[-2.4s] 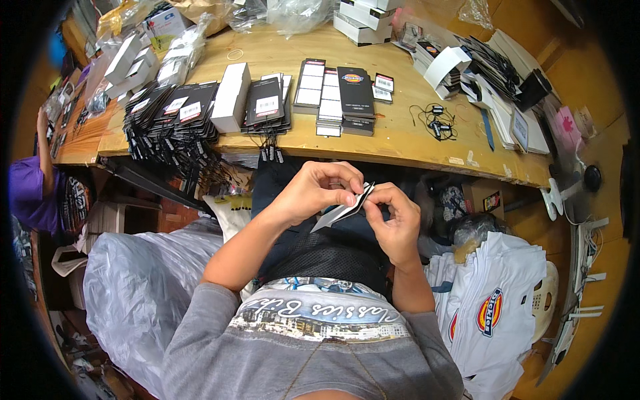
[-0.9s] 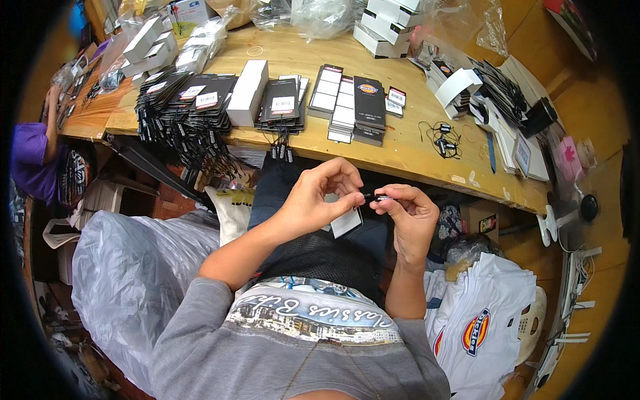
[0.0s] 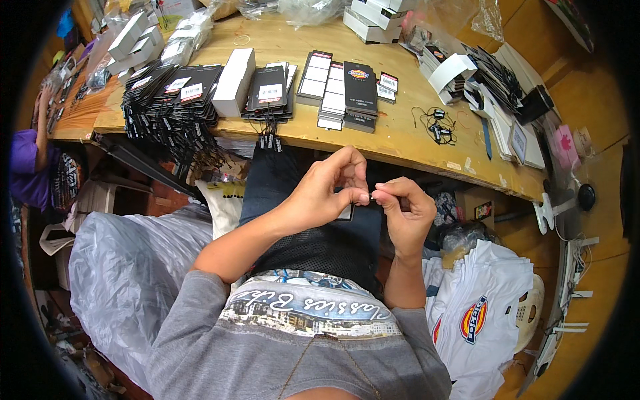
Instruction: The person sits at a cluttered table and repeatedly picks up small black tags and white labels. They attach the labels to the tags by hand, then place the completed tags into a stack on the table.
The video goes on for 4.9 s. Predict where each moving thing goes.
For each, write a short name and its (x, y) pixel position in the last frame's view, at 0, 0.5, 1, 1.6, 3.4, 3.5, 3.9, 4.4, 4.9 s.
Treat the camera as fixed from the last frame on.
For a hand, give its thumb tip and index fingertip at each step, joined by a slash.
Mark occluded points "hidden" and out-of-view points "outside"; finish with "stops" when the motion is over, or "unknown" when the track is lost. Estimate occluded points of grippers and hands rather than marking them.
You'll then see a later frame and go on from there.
black hang tag set with barcode label and cord: (344, 211) (385, 214) (387, 214) (315, 88) hidden hidden (266, 85) stops
black Dickies hang tag: (360, 88) (360, 88) (360, 88) (360, 88) (338, 70) (339, 74) (358, 97) (361, 119) (354, 141)
small white barcode label: (388, 82) (388, 82) (388, 82) (388, 82) (386, 85) (387, 85) (394, 82) (375, 94) (367, 119)
left hand: (368, 195)/(360, 178) (398, 187)/(393, 164) (395, 195)/(393, 188) (318, 79)/(335, 79) (338, 35)/(338, 36) (336, 37)/(340, 41) (362, 63)/(364, 63) (370, 84)/(372, 80) (361, 109)/(365, 106)
right hand: (375, 191)/(380, 188) (412, 139)/(417, 143) (401, 138)/(406, 144) (369, 142)/(375, 132) (389, 84)/(398, 80) (390, 81)/(395, 78) (410, 72)/(415, 65) (468, 103)/(465, 99) (438, 107)/(438, 104)

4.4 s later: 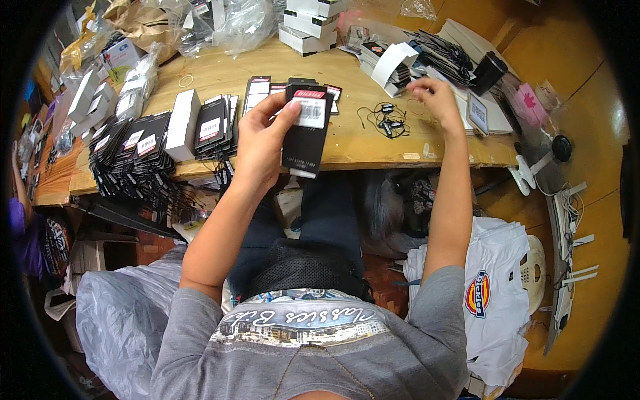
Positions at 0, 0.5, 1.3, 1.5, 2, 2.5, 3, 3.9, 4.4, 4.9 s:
black Dickies hang tag: (305, 135) (303, 158) (336, 177) (348, 197) (317, 231) (310, 207) (306, 185) (318, 181) (307, 174) (320, 178)
small white barcode label: (309, 109) (306, 135) (347, 163) (360, 190) (327, 228) (322, 196) (321, 177) (324, 179) stops
black cord with plastic seal: hidden (384, 111) (367, 113) (364, 128) (402, 139) (431, 166) hidden hidden hidden hidden
left hand: (299, 102)/(303, 96) (296, 129)/(301, 123) (336, 157)/(340, 149) (353, 180)/(357, 176) (321, 218)/(327, 213) (312, 189)/(310, 189) (311, 175)/(294, 169) (312, 187)/(310, 177) (303, 186)/(305, 166) (301, 190)/(309, 170)
right hand: (413, 90)/(409, 86) (386, 101)/(385, 98) (373, 94)/(363, 88) (371, 110)/(362, 105) (431, 117)/(427, 110) (476, 136)/(468, 117) (344, 175)/(348, 170) (334, 183)/(340, 183) (335, 180)/(341, 181) (328, 185)/(335, 188)

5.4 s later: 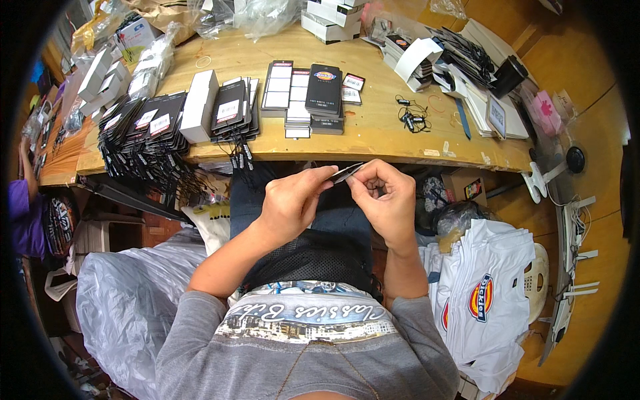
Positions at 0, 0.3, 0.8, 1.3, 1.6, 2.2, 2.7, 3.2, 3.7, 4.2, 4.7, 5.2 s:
black Dickies hang tag: (343, 173) (348, 176) (342, 173) (321, 201) (315, 211) (325, 198) (344, 190) (327, 208) (347, 223) (346, 213) (250, 93) (232, 102)
small white barcode label: (347, 175) (345, 176) (340, 177) hidden hidden hidden hidden hidden hidden (357, 195) (254, 87) (238, 110)
black cord with plastic seal: hidden hidden hidden hidden hidden (314, 174) (365, 185) (358, 186) (381, 166) (366, 156) (286, 133) hidden
left hand: (320, 185)/(332, 167) (322, 188)/(338, 172) (325, 174)/(332, 164) (328, 184)/(330, 178) (334, 190)/(332, 184) (301, 162)/(300, 164) (337, 185)/(337, 176) (343, 187)/(343, 173) (362, 179)/(373, 171) (361, 194)/(365, 186) (249, 82)/(267, 83) (264, 81)/(280, 60)
right hand: (351, 180)/(359, 183) (353, 181)/(362, 182) (350, 180)/(358, 180) (339, 189)/(347, 185) (337, 192)/(344, 188) (356, 203)/(356, 196) (372, 185)/(368, 176) (367, 186)/(363, 179) (390, 164)/(389, 159) (372, 142)/(371, 143) (295, 147)/(294, 139) (326, 87)/(333, 64)

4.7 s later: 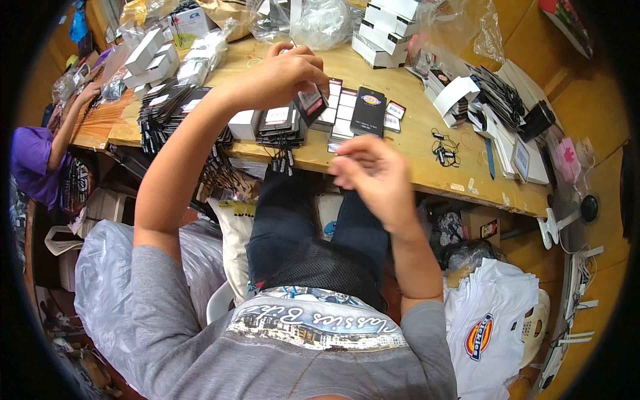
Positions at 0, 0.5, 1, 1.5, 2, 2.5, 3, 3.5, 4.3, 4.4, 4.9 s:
black Dickies hang tag: (311, 104) (289, 110) stops
small white barcode label: (311, 99) (290, 116) stops
black Dickies hang tag: (369, 112) (369, 112) (370, 110) (369, 95) (345, 136) (359, 176) (361, 193) (402, 195) (335, 208) (329, 202) (333, 197)
small white barcode label: (396, 110) (396, 110) (396, 110) (396, 110) (398, 108) (366, 165) (367, 184) (406, 197) (343, 210) (335, 203) (341, 190)
black cord with plastic seal: hidden hidden hidden hidden hidden hidden (442, 131) (406, 154) (435, 175) (442, 175) (453, 198)
left hand: (306, 93)/(322, 97) (315, 94)/(332, 77) (326, 103)/(333, 68) (361, 69)/(361, 64) (339, 98)/(345, 94) (361, 158)/(358, 143) (362, 177)/(361, 158) (402, 185)/(406, 172) (336, 199)/(341, 183) (328, 193)/(332, 177) (335, 180)/(334, 169)
right hand: (342, 162)/(342, 154) (373, 111)/(382, 91) (375, 113)/(381, 81) (386, 69)/(388, 65) (400, 104)/(407, 99) (389, 143)/(394, 135) (444, 119)/(446, 117) (433, 142)/(432, 140) (512, 166)/(509, 168) (520, 172)/(517, 173) (541, 203)/(538, 189)

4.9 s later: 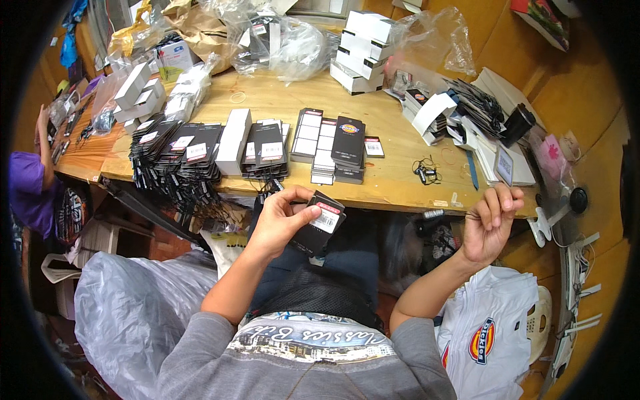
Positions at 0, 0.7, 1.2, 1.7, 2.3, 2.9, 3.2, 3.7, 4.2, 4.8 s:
black Dickies hang tag: (318, 225) (319, 201) (321, 203) (328, 207) (339, 213) (326, 211) (334, 210) (342, 211) (326, 216) (330, 227)
small white barcode label: (325, 217) (334, 198) (341, 203) (344, 206) (341, 210) (339, 213) hidden hidden hidden hidden
black cord with plastic seal: (433, 214) (350, 206) hidden hidden hidden hidden hidden hidden hidden hidden
left hand: (318, 208)/(317, 198) (324, 197)/(318, 186) (328, 204)/(319, 196) (334, 209)/(325, 201) (330, 218)/(332, 210) (320, 214)/(315, 206) (324, 219)/(324, 205) (330, 228)/(332, 209) (312, 209)/(313, 199) (324, 230)/(326, 224)
right hand: (521, 207)/(517, 194) (352, 210)/(354, 195) (358, 209)/(361, 201) (355, 210)/(363, 208) (350, 208)/(359, 208) (344, 216)/(354, 213) (344, 216)/(354, 214) (350, 212)/(355, 210) (342, 217)/(347, 216) (343, 231)/(348, 232)

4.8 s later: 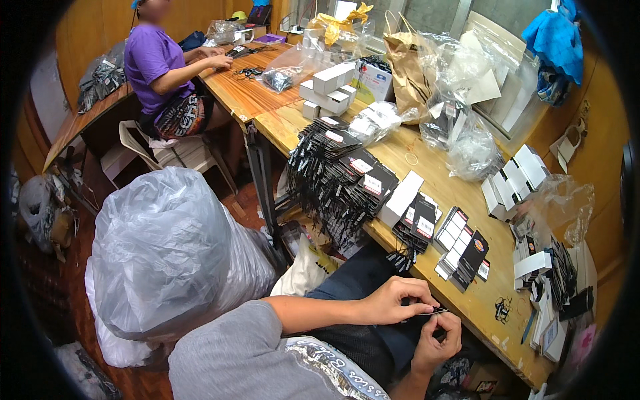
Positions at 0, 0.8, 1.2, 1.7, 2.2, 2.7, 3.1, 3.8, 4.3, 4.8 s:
black Dickies hang tag: (430, 311) (407, 314) (418, 314) (421, 304) (417, 326) (406, 327) (418, 321) (419, 330) (425, 344) (443, 325)
black cord with plastic seal: hidden hidden hidden hidden (455, 324) (449, 320) (445, 316) (448, 322) (465, 316) (471, 317)
left hand: (428, 311)/(431, 307) (422, 314)/(426, 310) (425, 312)/(425, 311) (428, 281)/(420, 280) (434, 313)/(429, 314) (439, 313)/(438, 313) (437, 311)/(444, 305) (445, 316)/(444, 309) (444, 338)/(447, 336) (438, 321)/(446, 312)
right hand: (433, 318)/(438, 321) (424, 318)/(429, 319) (427, 318)/(433, 318) (439, 324)/(439, 319) (459, 323)/(458, 318) (457, 322)/(456, 316) (452, 319)/(454, 314) (456, 324)/(457, 321) (476, 312)/(477, 312) (476, 316)/(478, 315)

